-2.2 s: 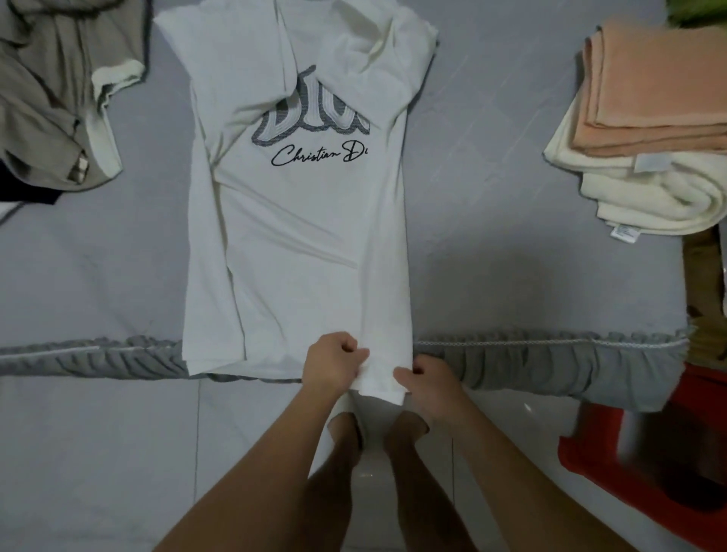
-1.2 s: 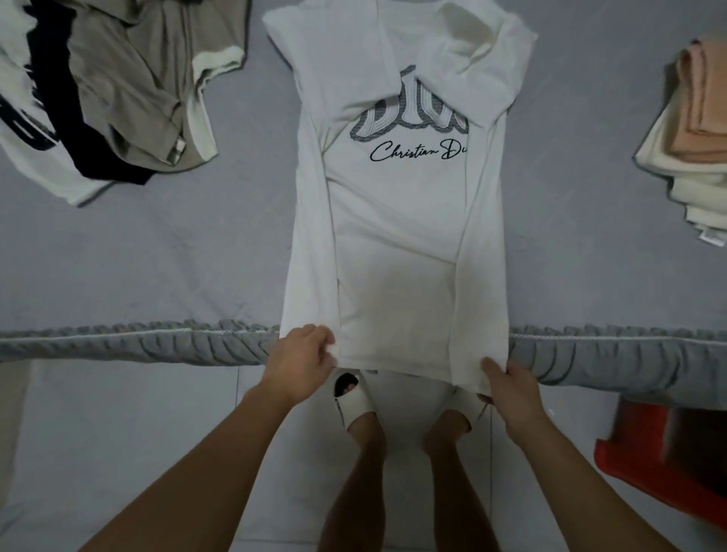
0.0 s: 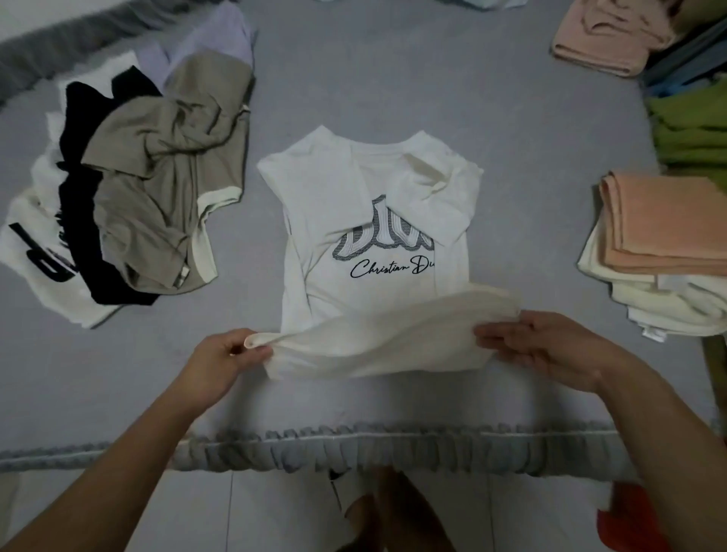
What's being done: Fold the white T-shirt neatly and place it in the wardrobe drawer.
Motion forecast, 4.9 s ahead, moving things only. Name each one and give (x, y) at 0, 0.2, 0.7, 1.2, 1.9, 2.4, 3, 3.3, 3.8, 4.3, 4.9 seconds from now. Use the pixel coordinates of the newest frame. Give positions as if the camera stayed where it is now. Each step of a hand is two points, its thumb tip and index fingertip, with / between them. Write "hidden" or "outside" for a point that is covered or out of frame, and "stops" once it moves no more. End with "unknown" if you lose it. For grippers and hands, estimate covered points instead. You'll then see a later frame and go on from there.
white Dior T-shirt: (375, 279) (381, 251) (377, 236) (378, 245) (378, 245) (379, 236) (378, 291) (382, 291) (385, 288) (388, 290) (375, 290)
left hand: (268, 353)/(271, 350) (273, 275)/(280, 267) (294, 235)/(296, 242) (293, 271)/(300, 282) (290, 263)/(289, 257) (296, 151)/(293, 146) (287, 340)/(292, 336) (286, 294)/(277, 293) (284, 302)/(282, 286) (278, 298)/(259, 279) (316, 289)/(314, 256)
right hand: (502, 344)/(483, 330) (482, 265)/(480, 254) (467, 232)/(462, 238) (464, 272)/(460, 276) (468, 256)/(471, 259) (452, 156)/(457, 156) (489, 342)/(480, 325) (471, 302)/(484, 307) (484, 308)/(480, 303) (495, 298)/(493, 300) (459, 266)/(481, 242)

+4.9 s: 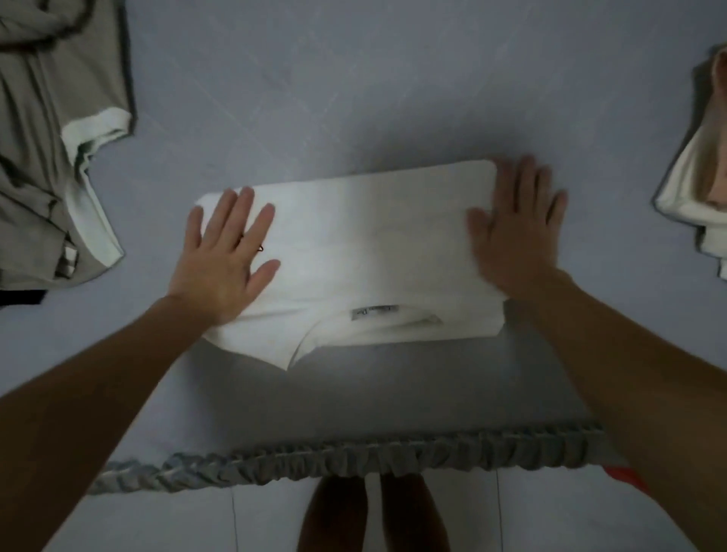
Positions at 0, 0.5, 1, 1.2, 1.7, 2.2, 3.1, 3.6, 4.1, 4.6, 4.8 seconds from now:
white Dior T-shirt: (358, 256) (367, 251) (373, 263) (367, 248) (332, 310) (334, 335) (311, 271) (314, 307) (333, 313) (334, 321) (311, 336)
left hand: (273, 262)/(265, 212) (355, 330)/(359, 285) (317, 199)/(300, 177) (286, 231)/(282, 230) (290, 406)/(299, 403) (259, 463)/(272, 420) (245, 260)/(255, 266) (277, 351)/(274, 345) (250, 299)/(257, 310) (280, 316)/(283, 325) (261, 354)/(260, 338)
right hand: (478, 214)/(511, 172) (437, 277)/(457, 228) (467, 292)/(468, 304) (486, 208)/(491, 207) (392, 361)/(396, 356) (413, 409)/(418, 387) (357, 286)/(383, 255) (377, 304)/(387, 306) (407, 327)/(411, 326) (390, 308)/(413, 306) (373, 316)/(381, 315)

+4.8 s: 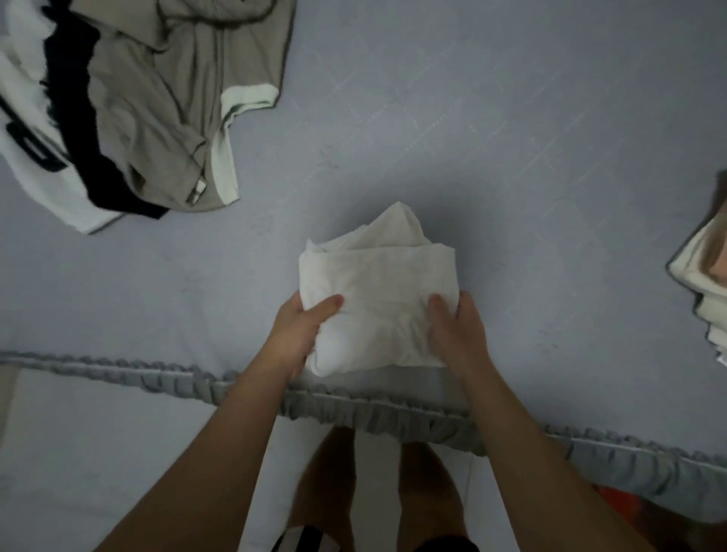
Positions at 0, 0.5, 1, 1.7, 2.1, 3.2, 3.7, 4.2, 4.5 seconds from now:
white Dior T-shirt: (379, 298) outside hidden hidden hidden outside hidden hidden hidden
left hand: (343, 300)/(337, 290) outside unknown
right hand: (431, 295)/(437, 297) outside unknown

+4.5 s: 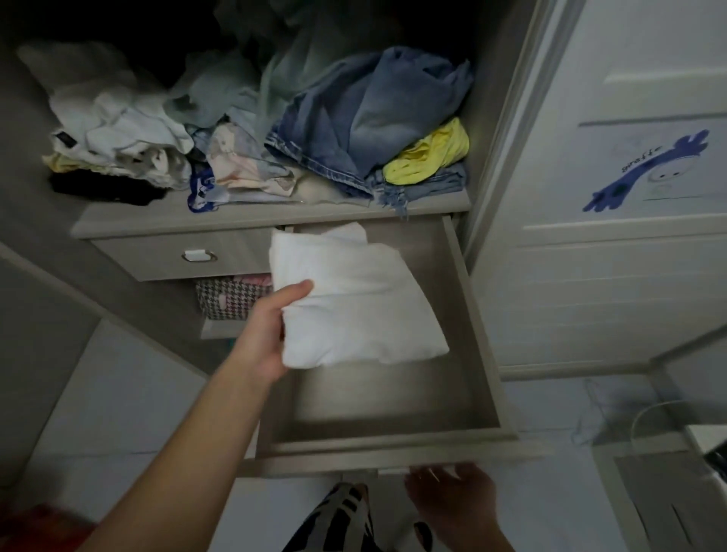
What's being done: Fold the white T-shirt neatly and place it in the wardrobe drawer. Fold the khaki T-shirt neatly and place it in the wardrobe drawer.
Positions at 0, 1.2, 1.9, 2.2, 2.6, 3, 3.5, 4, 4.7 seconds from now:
white Dior T-shirt: (350, 299) (377, 306) (362, 288) (355, 285) (353, 281) (353, 272) (353, 267) (353, 267) hidden
light wood wardrobe drawer: (381, 381) (373, 345) (373, 345) (373, 345) (373, 345) (373, 345) (373, 345) (373, 345) hidden
left hand: (317, 289)/(336, 286) (347, 311)/(321, 284) (326, 301)/(332, 270) (335, 294)/(318, 266) (348, 317)/(343, 278) (337, 312)/(338, 278) (355, 342)/(352, 312) (450, 431)/(468, 418) outside
right hand: (444, 461)/(429, 454) (406, 297)/(424, 288) (400, 280)/(403, 270) (387, 278)/(402, 252) (381, 321)/(392, 276) (388, 320)/(394, 283) (389, 344)/(398, 319) (482, 445)/(478, 416) unknown

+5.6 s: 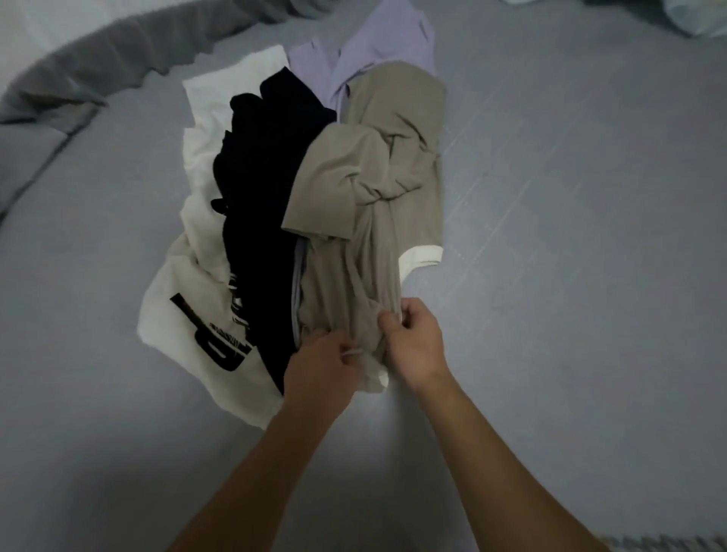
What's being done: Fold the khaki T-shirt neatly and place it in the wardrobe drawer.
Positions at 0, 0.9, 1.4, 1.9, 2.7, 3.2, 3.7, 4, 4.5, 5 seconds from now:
khaki T-shirt with white collar: (369, 222) outside hidden hidden hidden hidden outside (607, 221) (610, 241) (638, 259)
left hand: (345, 353)/(351, 344) outside unknown
right hand: (383, 310)/(385, 317) outside unknown

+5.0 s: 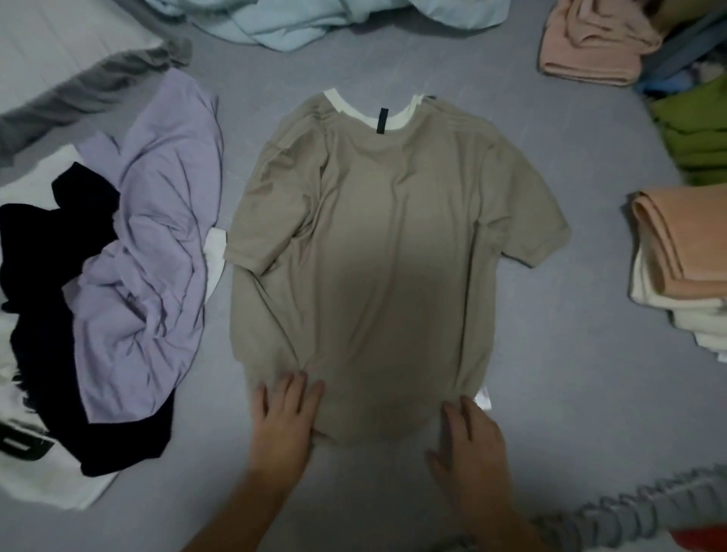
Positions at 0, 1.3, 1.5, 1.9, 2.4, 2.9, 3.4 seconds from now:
khaki T-shirt with white collar: (375, 267) (390, 288) (390, 295) (405, 308) (395, 315) (392, 316) (407, 325)
left hand: (304, 440)/(315, 406) (229, 496)/(232, 491) (272, 482)/(287, 490) (312, 457)/(307, 436) (372, 493)/(374, 480) (369, 506)/(373, 487) (410, 504)/(408, 475)
right hand: (430, 486)/(450, 426) (490, 397)/(489, 408) (500, 417)/(512, 425) (556, 459)/(575, 470) (513, 429)/(509, 411) (558, 459)/(554, 461) (568, 447)/(555, 451)

